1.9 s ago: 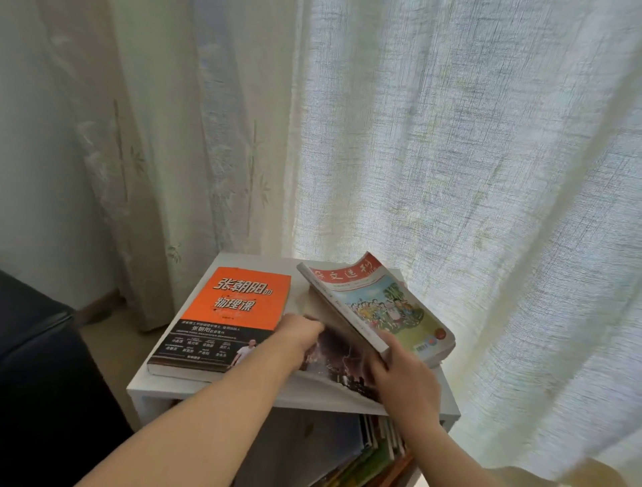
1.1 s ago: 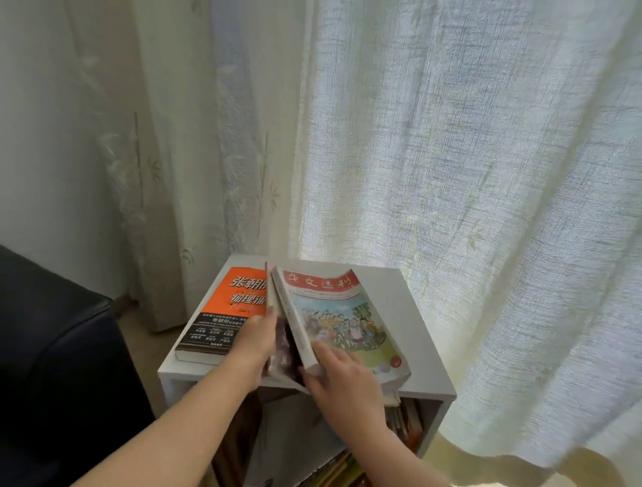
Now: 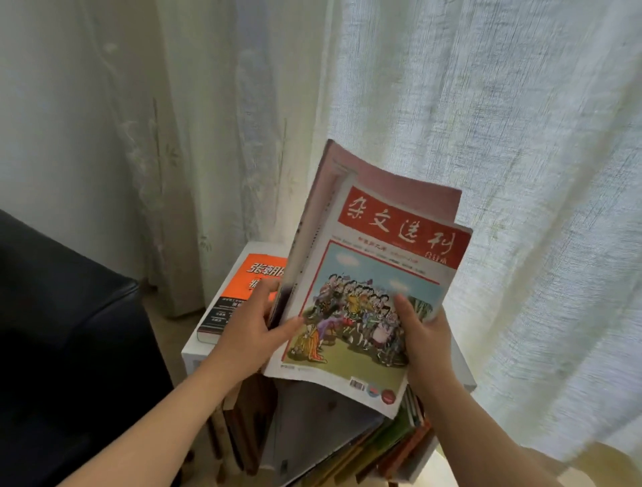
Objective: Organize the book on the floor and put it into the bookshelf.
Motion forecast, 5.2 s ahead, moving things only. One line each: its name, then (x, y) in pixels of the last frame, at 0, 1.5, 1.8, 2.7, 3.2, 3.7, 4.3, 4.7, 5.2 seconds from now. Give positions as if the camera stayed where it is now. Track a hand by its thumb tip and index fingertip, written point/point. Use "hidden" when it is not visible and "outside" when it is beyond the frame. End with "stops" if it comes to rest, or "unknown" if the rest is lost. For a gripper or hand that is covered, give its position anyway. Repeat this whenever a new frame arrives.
red and white cartoon-cover magazine: (369, 296) (314, 414) (334, 406) (317, 404) hidden hidden hidden hidden hidden
pink magazine: (356, 216) (303, 382) (315, 399) (306, 394) (338, 406) (337, 410) (337, 406) (338, 406) (301, 423)
left hand: (309, 317)/(297, 287) (255, 460)/(248, 442) (279, 481)/(274, 451) (302, 423)/(295, 401) (334, 412)/(331, 389) (336, 404)/(316, 401) (336, 394)/(321, 399) (346, 395)/(335, 388) (299, 368)/(304, 365)
right hand: (393, 291)/(401, 283) (320, 419)/(327, 406) (333, 406)/(335, 385) (323, 363)/(318, 363) (368, 383)/(364, 394) (396, 385)/(393, 395) (390, 393)/(398, 398) (385, 384)/(390, 385) (323, 383)/(320, 391)

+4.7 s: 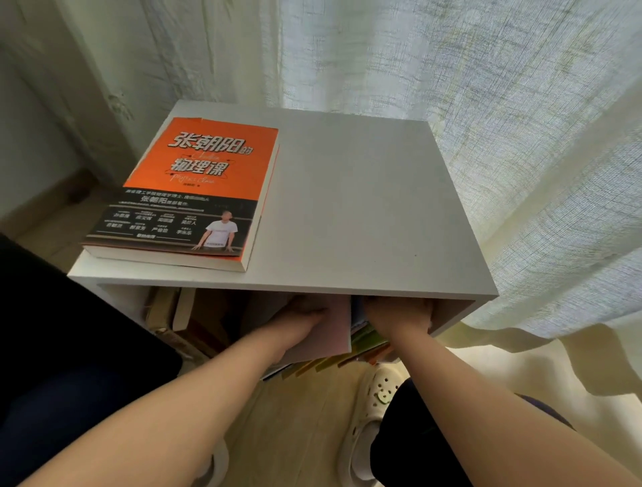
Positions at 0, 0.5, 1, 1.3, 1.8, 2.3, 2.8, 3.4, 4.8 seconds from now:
pink magazine: (311, 326) (210, 435) (210, 435) (210, 435) (210, 435) (210, 435) (210, 435) (210, 435) (333, 324)
orange and black physics book: (191, 191) (191, 191) (205, 190) (214, 197) (217, 197) (232, 250) (247, 359) (255, 334) (262, 323)
left hand: (326, 302)/(314, 290) (248, 291)/(258, 284) (152, 206)/(135, 189) (172, 199)/(164, 215) (177, 217)/(167, 209) (182, 252)/(181, 250) (214, 396)/(207, 351) (211, 380)/(200, 340) (329, 325)/(329, 287)
right hand: (375, 288)/(380, 289) (288, 304)/(287, 311) (237, 246)/(259, 209) (268, 229)/(272, 216) (270, 248)/(278, 233) (282, 249)/(283, 218) (299, 374)/(287, 345) (274, 311)/(279, 301) (373, 300)/(368, 312)

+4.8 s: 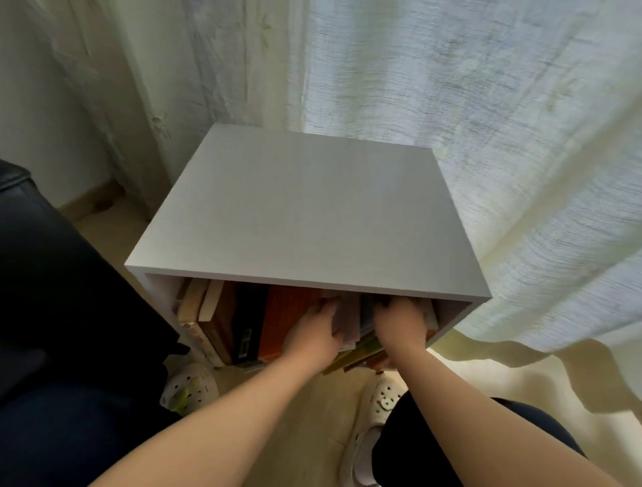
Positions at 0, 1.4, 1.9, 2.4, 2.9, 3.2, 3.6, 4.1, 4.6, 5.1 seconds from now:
pink magazine: (348, 319) hidden (221, 308) stops
orange and black physics book: (281, 321) (255, 307) (239, 310) (224, 312) (209, 315) stops
orange poetry book: (428, 321) (370, 335) (333, 314) (330, 315) (323, 313) (326, 316) (328, 316) (333, 316) (340, 316) (351, 315)
bunch of thin colorful books: (369, 336) (369, 346) (284, 322) (261, 320) (258, 322) (271, 314) (278, 312) (288, 308) stops
left hand: (342, 324)/(342, 290) (338, 304)/(341, 284) (253, 286)/(243, 286) (246, 284)/(229, 257) (252, 343)/(246, 358) (286, 336)/(263, 330) (286, 338)/(278, 327) (304, 337)/(302, 326) (317, 343)/(309, 338) (281, 321)/(266, 283)
right hand: (382, 303)/(377, 314) (361, 312)/(360, 301) (293, 326)/(299, 295) (285, 322)/(299, 302) (287, 328)/(305, 290) (295, 328)/(306, 293) (296, 324)/(305, 301) (314, 319)/(316, 311) (329, 326)/(330, 307) (298, 337)/(311, 292)

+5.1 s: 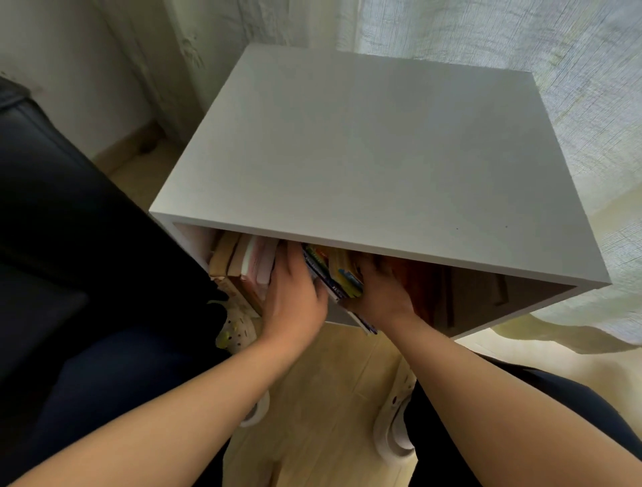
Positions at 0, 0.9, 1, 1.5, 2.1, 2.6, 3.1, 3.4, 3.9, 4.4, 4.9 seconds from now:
orange poetry book: (401, 284) (398, 282) (399, 281) (403, 282) (393, 277) (398, 276) (402, 289) (410, 289) stops
bunch of thin colorful books: (333, 279) (338, 289) (337, 287) (342, 291) (316, 284) (320, 286) (339, 289) stops
left hand: (319, 283)/(304, 240) (320, 275)/(323, 254) (338, 278)/(335, 245) (338, 279)/(343, 245) (257, 244)/(254, 255) (276, 235)/(271, 232) (356, 278)/(367, 269) (376, 283)/(378, 271) (396, 290)/(400, 296) (367, 278)/(373, 290) (392, 274)/(390, 289)
right hand: (336, 300)/(353, 252) (342, 291)/(349, 268) (340, 293)/(348, 265) (343, 304)/(339, 255) (332, 300)/(351, 246) (341, 294)/(364, 253) (410, 325)/(414, 301) (421, 325)/(422, 303) (417, 324)/(415, 303) (422, 327)/(419, 308) (437, 328)/(440, 309)

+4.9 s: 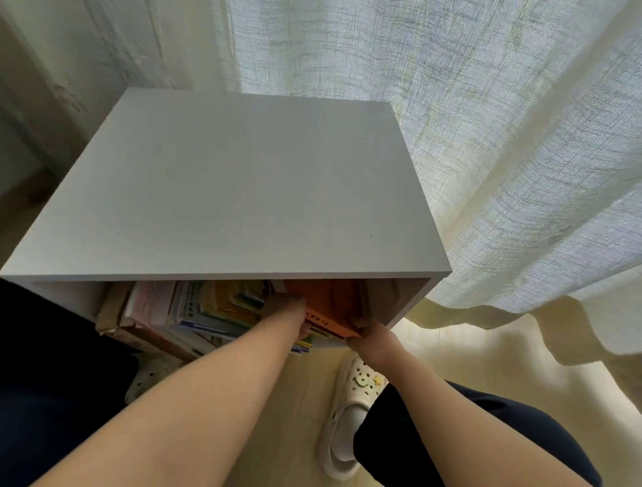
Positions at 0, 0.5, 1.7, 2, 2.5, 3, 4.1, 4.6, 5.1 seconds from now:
orange poetry book: (324, 304) (319, 330) (258, 166) (256, 180) (253, 181) (235, 178) (230, 180) (251, 181) (240, 241)
left hand: (302, 292)/(304, 305) (288, 296)/(285, 298) (159, 102)/(141, 96) (183, 163)/(182, 159) (274, 260)/(263, 195) (231, 182)/(226, 205) (112, 170)/(148, 187) (207, 198)/(198, 183) (193, 255)/(203, 238)
right hand: (348, 334)/(352, 316) (341, 340)/(338, 325) (330, 136)/(326, 149) (320, 201)/(303, 180) (319, 202)/(308, 178) (337, 171)/(325, 180) (333, 196)/(325, 184) (302, 201)/(308, 185) (309, 256)/(317, 222)

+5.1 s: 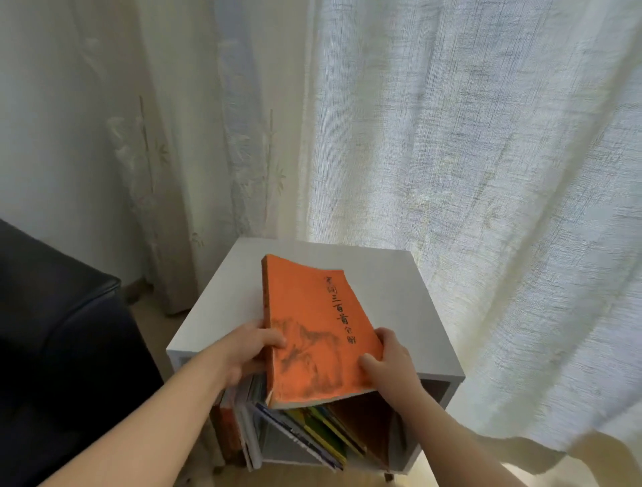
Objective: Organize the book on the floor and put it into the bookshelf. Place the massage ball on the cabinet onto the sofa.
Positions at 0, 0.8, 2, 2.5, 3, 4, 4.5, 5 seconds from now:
orange poetry book: (316, 336) (342, 430) (365, 403) (357, 410) (348, 406) (359, 408) (359, 408) hidden
left hand: (287, 342)/(293, 332) (315, 435)/(314, 412) (342, 378)/(345, 383) (342, 399)/(326, 387) (336, 397)/(320, 388) (318, 352)/(316, 340) (316, 283)/(316, 279) (363, 182)/(361, 188)
right hand: (360, 350)/(365, 328) (392, 423)/(372, 403) (389, 425)/(387, 425) (377, 417)/(373, 421) (365, 417)/(363, 411) (366, 361)/(363, 361) (357, 291)/(354, 286) (390, 196)/(387, 202)

